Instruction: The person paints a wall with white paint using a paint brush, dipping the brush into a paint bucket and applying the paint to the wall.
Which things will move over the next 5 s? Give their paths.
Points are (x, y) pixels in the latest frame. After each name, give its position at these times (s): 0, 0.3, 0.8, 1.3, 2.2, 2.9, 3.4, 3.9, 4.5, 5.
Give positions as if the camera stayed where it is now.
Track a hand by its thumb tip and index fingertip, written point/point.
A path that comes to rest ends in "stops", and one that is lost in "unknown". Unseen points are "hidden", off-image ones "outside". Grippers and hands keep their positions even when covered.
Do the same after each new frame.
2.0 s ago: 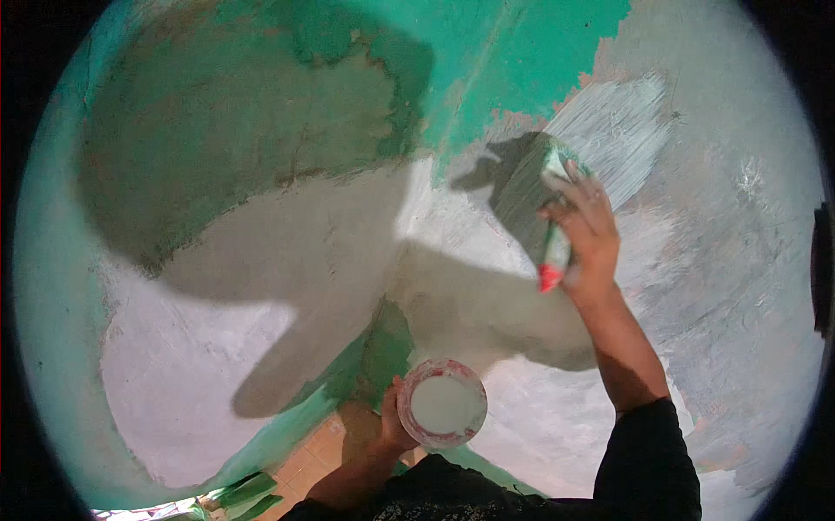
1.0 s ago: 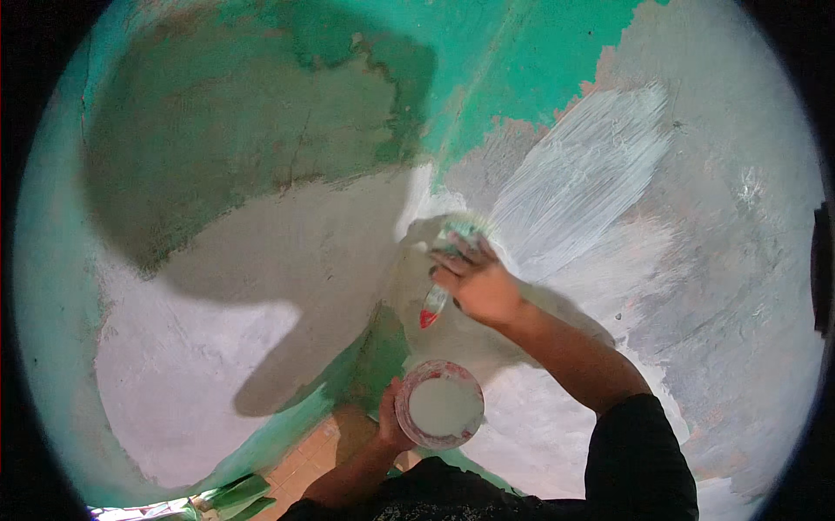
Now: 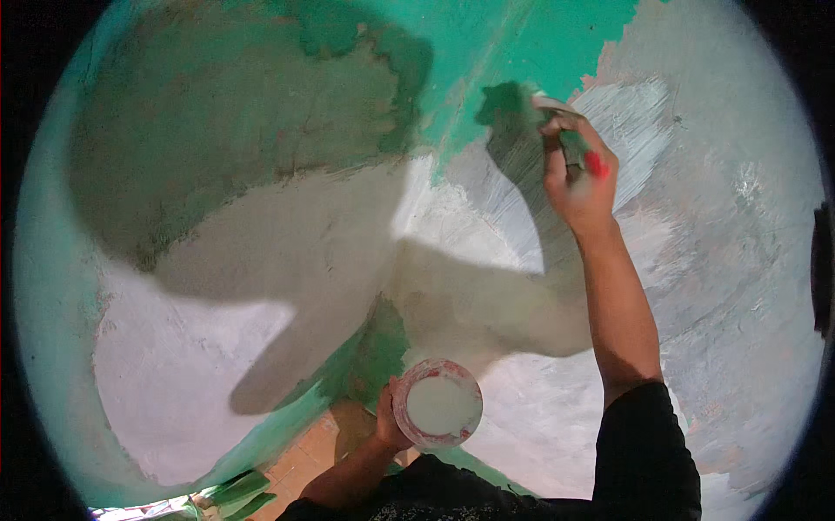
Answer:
green paint brush with red tip: (569, 134) (462, 232) (483, 181) (617, 145) (544, 283) (609, 245) (679, 226) (487, 300) (551, 255) (739, 201)
right hand: (539, 147)/(536, 131) (471, 242)/(452, 228) (490, 200)/(474, 178) (595, 162)/(599, 137) (539, 302)/(533, 288) (597, 266)/(594, 252) (654, 231)/(654, 211) (492, 316)/(479, 302) (542, 279)/(538, 269) (704, 206)/(712, 190)

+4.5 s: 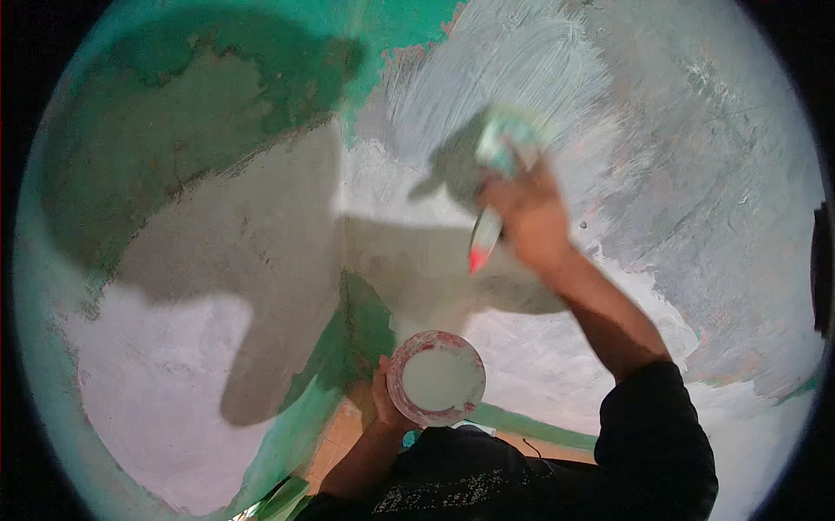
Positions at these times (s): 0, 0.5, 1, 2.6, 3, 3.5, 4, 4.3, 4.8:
green paint brush with red tip: (500, 184) (693, 66) (496, 214) (481, 138) hidden (462, 138) (493, 64) (480, 109) (555, 93)
right hand: (499, 212)/(489, 202) (654, 80)/(658, 60) (507, 224)/(489, 212) (492, 139)/(472, 130) unknown

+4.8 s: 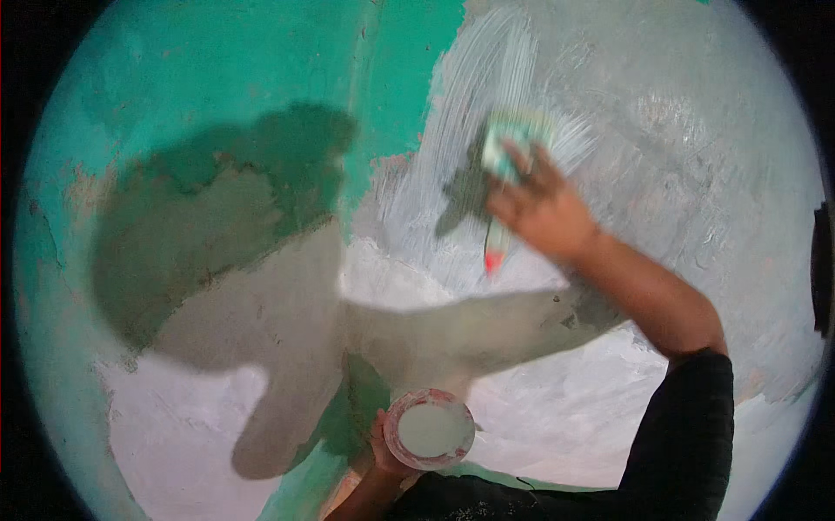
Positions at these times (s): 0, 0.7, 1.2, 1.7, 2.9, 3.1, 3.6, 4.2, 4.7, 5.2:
green paint brush with red tip: (509, 181) (719, 120) (471, 328) (673, 90) (386, 281) (370, 260) (358, 286) (397, 287) (545, 413) (488, 440)
small pink paint bucket: (429, 429) (442, 429) (437, 432) (430, 436) (426, 436) (419, 438) (417, 437) (414, 437) (428, 439) (433, 443)
left hand: (378, 409)/(435, 397) (395, 405)/(443, 400) (391, 407)/(443, 405) (383, 411)/(434, 406) (375, 419)/(425, 407) (374, 420)/(420, 408) (370, 421)/(417, 410) (366, 418)/(417, 407) (380, 408)/(438, 406) (390, 406)/(440, 408)
right hand: (503, 210)/(495, 196) (684, 129)/(689, 111) (473, 345)/(456, 333) (636, 106)/(640, 80) (390, 286)/(370, 276) (382, 267)/(360, 257) (370, 293)/(351, 285) (398, 306)/(381, 302) (559, 402)/(561, 394) (485, 461)/(481, 446)

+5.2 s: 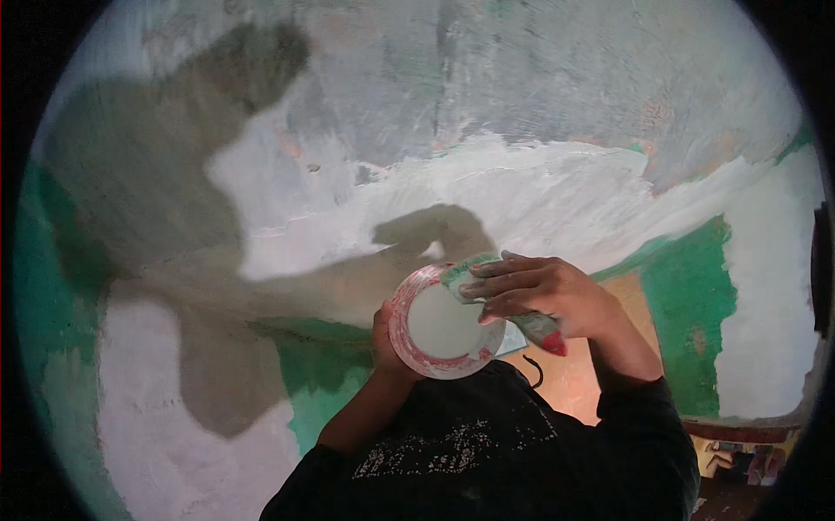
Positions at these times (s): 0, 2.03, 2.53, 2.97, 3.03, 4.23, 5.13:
green paint brush with red tip: (502, 298) (608, 319) (723, 130) (644, 241) (656, 219) (715, 125) (655, 157)
small pink paint bucket: (446, 320) (468, 312) (469, 312) (468, 316) (467, 318) (453, 316) (453, 318)
left hand: (377, 299)/(438, 275) (392, 288)/(469, 253) (389, 292)/(467, 254) (404, 286)/(470, 249) (397, 291)/(467, 253) (385, 297)/(441, 272) unknown
right hand: (511, 327)/(496, 310) (638, 312)/(606, 289) (749, 139)/(742, 122) (652, 231)/(655, 225) (665, 213)/(668, 206) (734, 120)/(722, 117) (661, 153)/(679, 145)

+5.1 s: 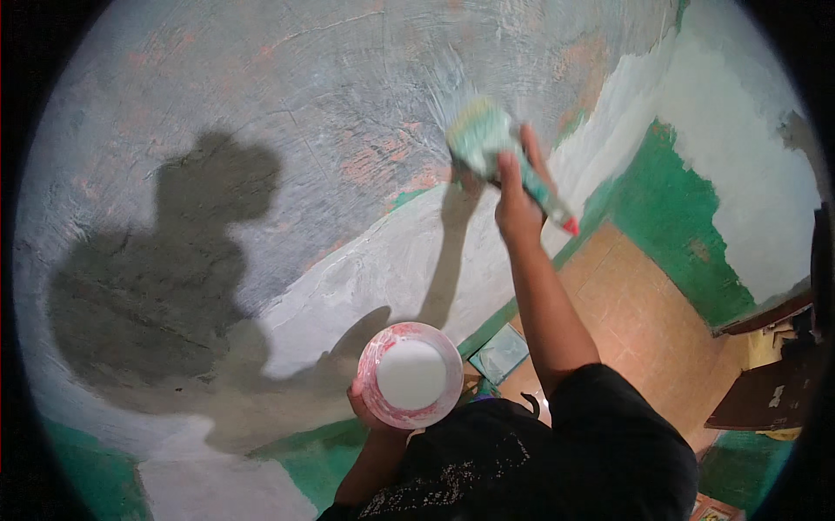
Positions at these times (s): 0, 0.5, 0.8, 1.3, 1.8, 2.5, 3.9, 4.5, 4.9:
green paint brush with red tip: (505, 158) (504, 176) (493, 157) (489, 172) (505, 235) (523, 187) (499, 73) (485, 171) (475, 160)
small pink paint bucket: (412, 374) (413, 375) (412, 376) (414, 375) (413, 375) (412, 375) (433, 371) (418, 373) (406, 382)
right hand: (504, 153)/(525, 129) (496, 157)/(509, 142) (491, 157)/(507, 130) (472, 159)/(485, 136) (500, 232)/(513, 213) (519, 180)/(537, 159) (503, 62)/(506, 44) (468, 158)/(481, 138) (472, 161)/(490, 124)

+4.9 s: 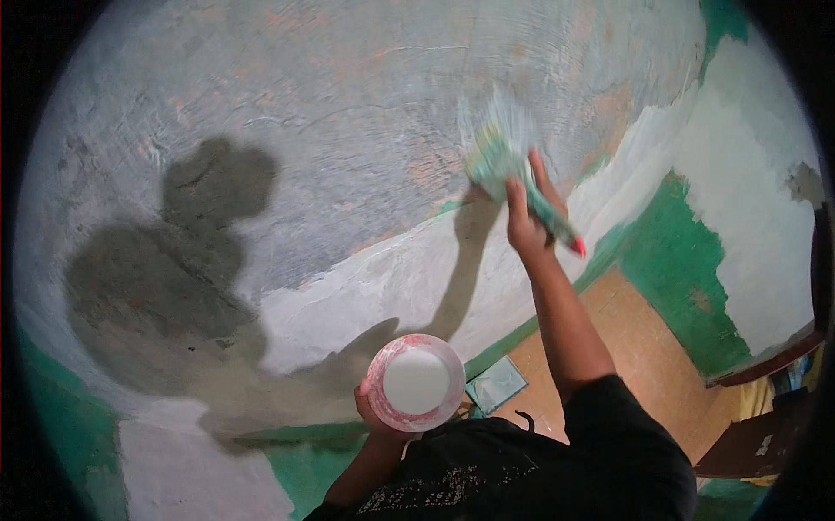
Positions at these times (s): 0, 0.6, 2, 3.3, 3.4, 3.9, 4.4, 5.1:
green paint brush with red tip: (517, 181) (507, 81) (520, 221) (519, 187) (518, 215) (494, 109) (495, 262) (487, 237)
small pink paint bucket: (416, 383) (401, 393) (391, 401) (393, 398) (393, 398) (386, 403) stops
left hand: (362, 382)/(405, 349) (351, 389)/(395, 358) (345, 393)/(386, 366) (346, 386)/(392, 361) (345, 387)/(390, 361) (339, 396)/(383, 369) unknown
right hand: (515, 181)/(534, 152) (484, 69)/(505, 33) (518, 208)/(531, 196) (525, 157)/(538, 142) (520, 193)/(534, 178) (489, 81)/(492, 78) (496, 246)/(498, 237) (486, 227)/(508, 201)

